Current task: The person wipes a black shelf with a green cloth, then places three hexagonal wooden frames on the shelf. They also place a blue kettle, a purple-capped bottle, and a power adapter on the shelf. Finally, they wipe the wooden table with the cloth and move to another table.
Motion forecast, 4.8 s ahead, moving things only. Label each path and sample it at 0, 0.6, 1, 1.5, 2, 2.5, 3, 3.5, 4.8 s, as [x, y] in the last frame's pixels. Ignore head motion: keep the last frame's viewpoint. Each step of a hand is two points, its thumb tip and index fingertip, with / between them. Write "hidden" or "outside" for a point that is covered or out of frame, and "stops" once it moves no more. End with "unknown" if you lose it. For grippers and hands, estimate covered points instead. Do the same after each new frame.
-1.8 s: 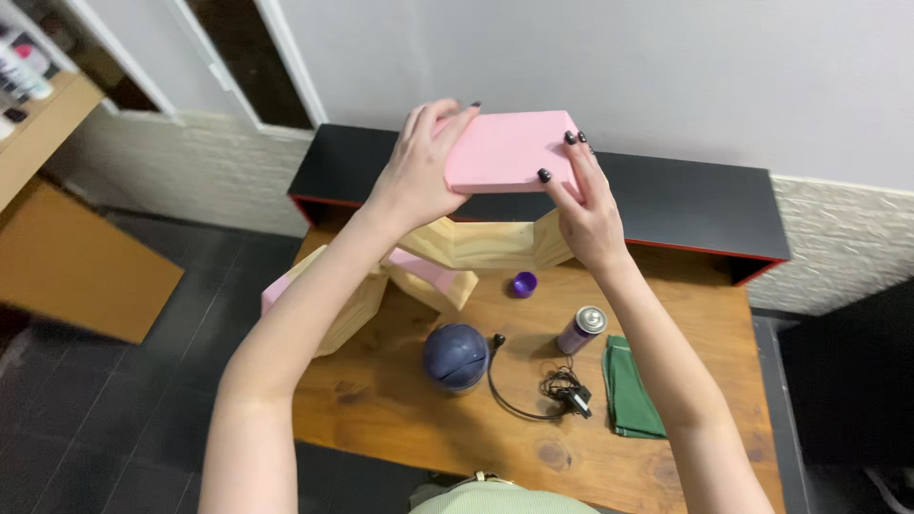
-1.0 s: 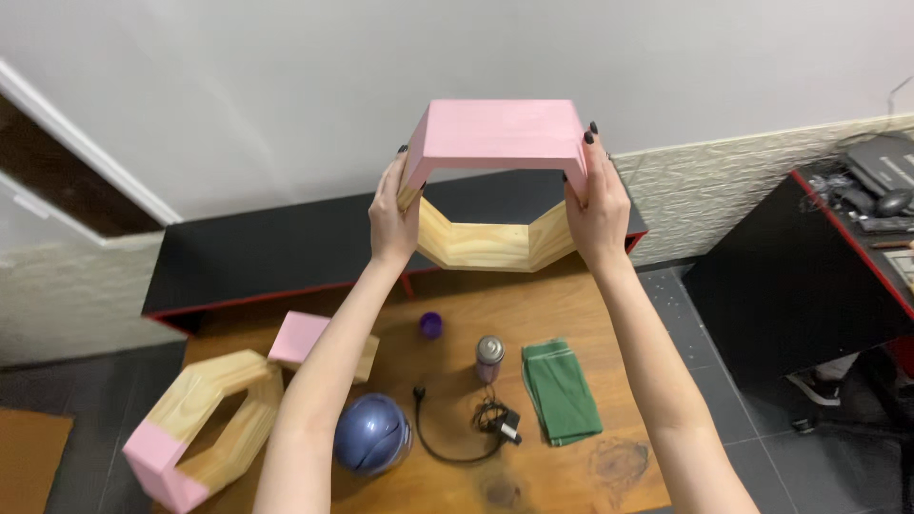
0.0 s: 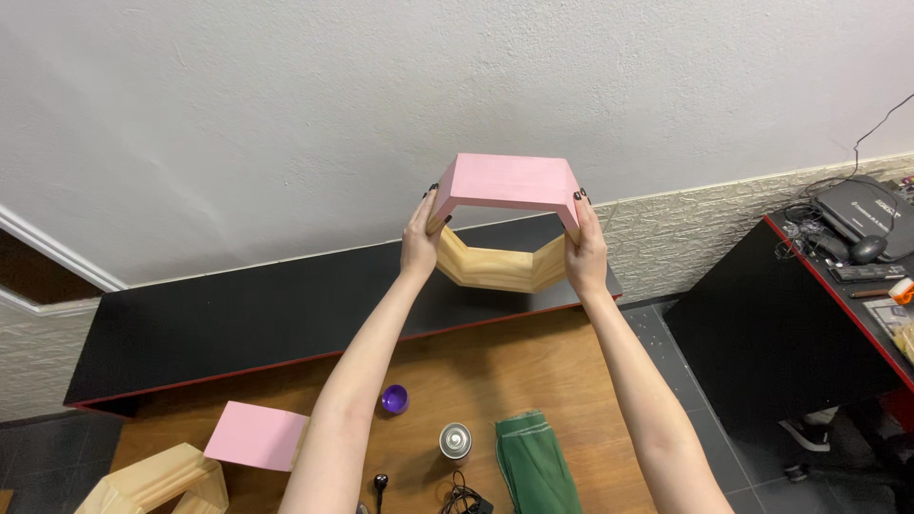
large pink and wood polygon frame: [503, 224] [508, 231] [509, 234] [516, 231] stops
medium pink and wood polygon frame: [157, 485] [157, 485] [157, 485] [157, 485] [157, 485] [157, 485] outside outside [270, 398]
left hand: [443, 222]/[434, 190] [450, 227]/[443, 194] [450, 228]/[445, 196] [444, 250]/[434, 217] [353, 385]/[352, 385] outside outside outside [158, 482]/[160, 469]
right hand: [568, 229]/[576, 198] [569, 232]/[577, 202] [566, 234]/[574, 205] [565, 246]/[591, 219] [457, 359]/[457, 352] outside outside outside [310, 460]/[294, 419]

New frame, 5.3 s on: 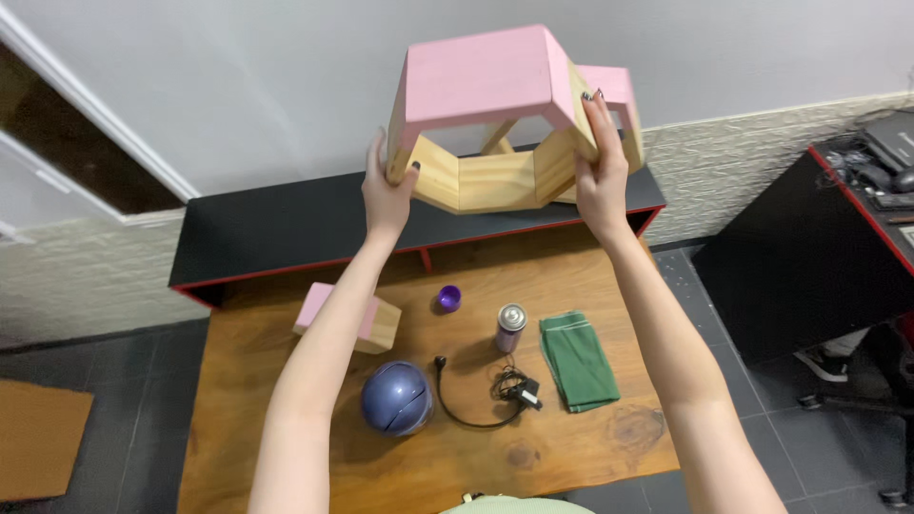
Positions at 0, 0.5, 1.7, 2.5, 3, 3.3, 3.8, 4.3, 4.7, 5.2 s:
medium pink and wood polygon frame: [493, 126] [508, 99] [246, 199] [242, 192] [242, 193] stops
small pink and wood polygon frame: [347, 318] [347, 318] [347, 318] [347, 318] [347, 318] [347, 318] [346, 315] [345, 290] [377, 228] [502, 136]
left hand: [411, 169]/[381, 132] [428, 129]/[413, 85] [189, 239]/[162, 223] [189, 228]/[162, 211] [189, 228]/[161, 212] [208, 282]/[176, 268] [310, 327]/[303, 287] [301, 299]/[297, 269] [324, 233]/[310, 204] [448, 140]/[435, 98]
right hand: [583, 152]/[589, 102] [599, 131]/[610, 75] [297, 186]/[271, 153] [293, 181]/[270, 150] [292, 185]/[278, 153] [315, 219]/[309, 189] [352, 341]/[347, 278] [350, 307]/[350, 243] [401, 254]/[413, 193] [564, 166]/[569, 117]

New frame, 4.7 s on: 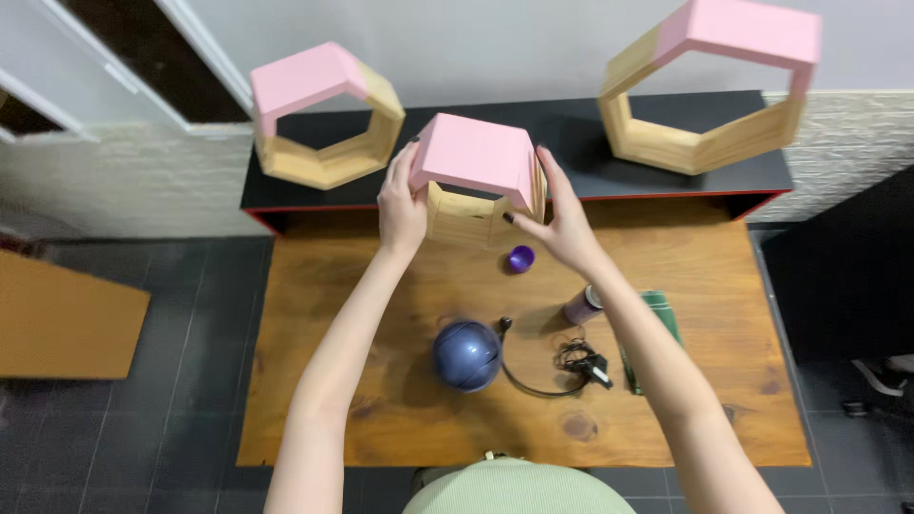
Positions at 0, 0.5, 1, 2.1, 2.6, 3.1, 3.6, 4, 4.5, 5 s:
small pink and wood polygon frame: [477, 178] [678, 88] outside outside outside hidden hidden hidden hidden hidden
blue dome-lidded bin with stickers: [467, 356] [467, 356] [467, 356] [467, 356] [467, 356] [467, 356] [467, 356] [470, 355] [469, 349] [437, 309]
left hand: [424, 179]/[416, 143] [608, 88]/[612, 31] outside outside outside [599, 239]/[607, 227] [473, 350]/[472, 333] [470, 399]/[431, 339] [468, 395]/[437, 334] [450, 348]/[395, 313]
right hand: [513, 216]/[541, 147] [737, 138]/[777, 76] outside outside outside [739, 222]/[738, 204] [540, 375]/[535, 352] [480, 405]/[498, 342] [475, 385]/[493, 327] [451, 333]/[461, 288]

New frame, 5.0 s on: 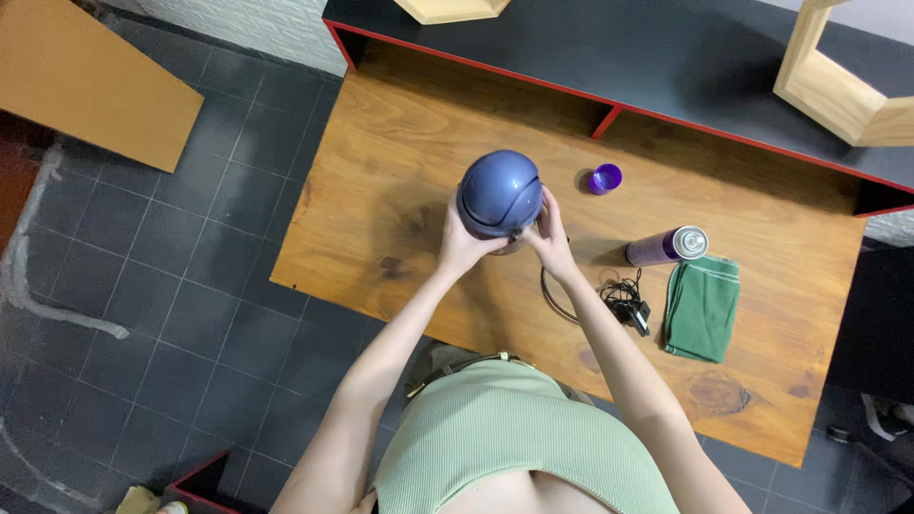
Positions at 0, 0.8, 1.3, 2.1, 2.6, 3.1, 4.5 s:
blue dome-lidded bin with stickers: [500, 198] [604, 135] [903, 173] [875, 213] [845, 217] [847, 214] [831, 221]
purple spray can: [667, 246] [667, 246] [667, 246] [667, 246] [667, 246] [667, 246] [648, 248]
left hand: [511, 239]/[464, 185] [600, 189]/[569, 95] [874, 222]/outside [873, 248]/[882, 167] [847, 244]/[858, 172] [832, 242]/[842, 174] [603, 287]/[604, 249]
right hand: [514, 225]/[541, 182] [670, 151]/[674, 120] outside outside [908, 231]/[902, 220] outside/[908, 217] [641, 257]/[679, 225]

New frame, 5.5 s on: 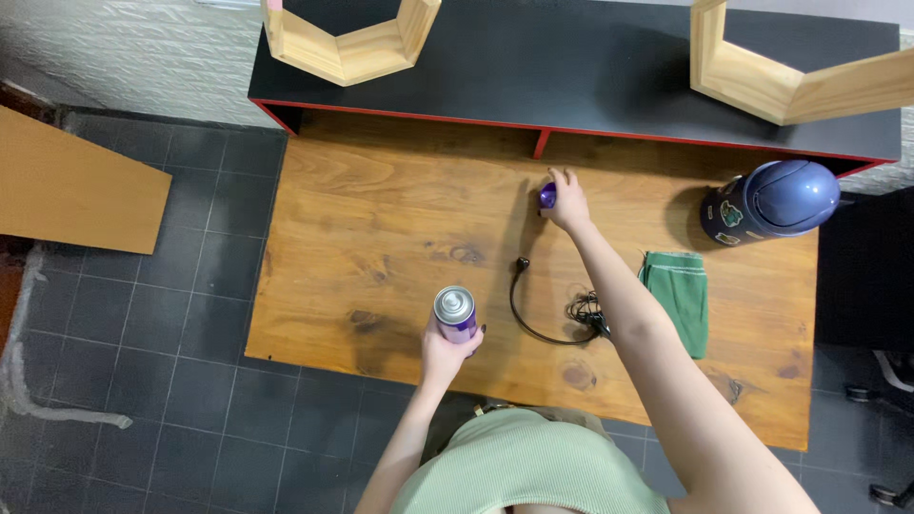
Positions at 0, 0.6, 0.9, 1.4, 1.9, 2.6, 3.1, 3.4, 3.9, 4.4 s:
purple spray can: [456, 314] [474, 300] [503, 301] [512, 326] [513, 327] [503, 313] [528, 293] [528, 268] [558, 264] [575, 259]
purple plastic cap: [548, 196] [531, 235] [561, 280] [583, 323] [593, 336] [594, 330] [545, 281] [520, 249] [562, 254] [583, 249]
left hand: [482, 333]/[451, 304] [487, 327]/[468, 297] [501, 332]/[497, 290] [512, 352]/[528, 306] [515, 358]/[535, 314] [511, 336]/[533, 290] [531, 313]/[525, 275] [546, 287]/[523, 264] [578, 281]/[554, 246] [585, 274]/[572, 240]
right hand: [541, 213]/[550, 170] [527, 258]/[530, 204] [563, 313]/[551, 261] [564, 357]/[560, 303] [569, 340]/[570, 313] [576, 321]/[578, 303] [609, 295]/[595, 258] [615, 324]/[627, 311] [608, 346]/[640, 314] [602, 335]/[611, 305]

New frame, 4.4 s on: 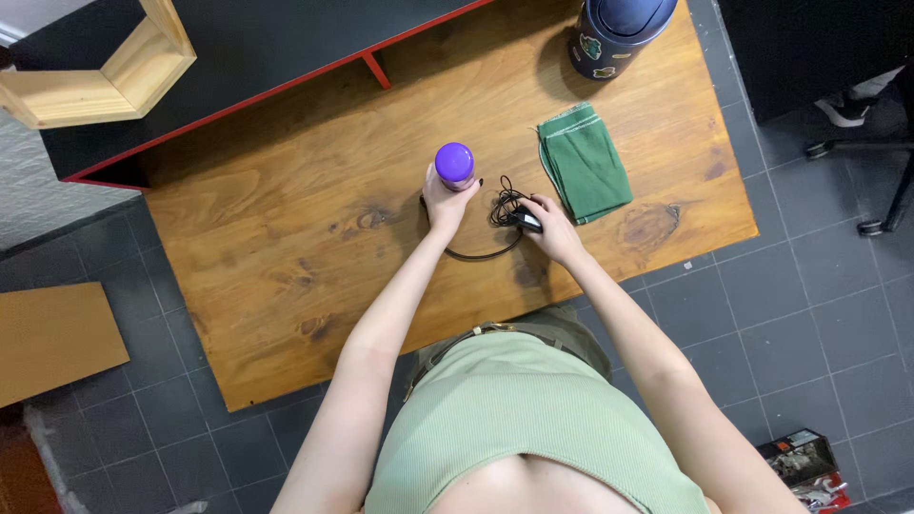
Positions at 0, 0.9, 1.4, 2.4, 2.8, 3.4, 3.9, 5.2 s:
black gooseneck clip lamp with cable: [513, 214] [506, 220] [498, 235] [339, 305] [303, 314] [285, 326] [298, 326] [141, 345]
left hand: [477, 183]/[448, 157] [488, 195]/[485, 205] [499, 210]/[495, 211] [420, 284]/[368, 242] [382, 265]/[341, 243] [379, 278]/[351, 244] [370, 293]/[357, 254] [273, 271]/[279, 268]
right hand: [524, 231]/[518, 199] [528, 247]/[513, 224] [517, 258]/[501, 239] [410, 252]/[397, 241] [381, 241]/[374, 238] [380, 254]/[374, 237] [386, 280]/[377, 247] [195, 88]/[175, 96]

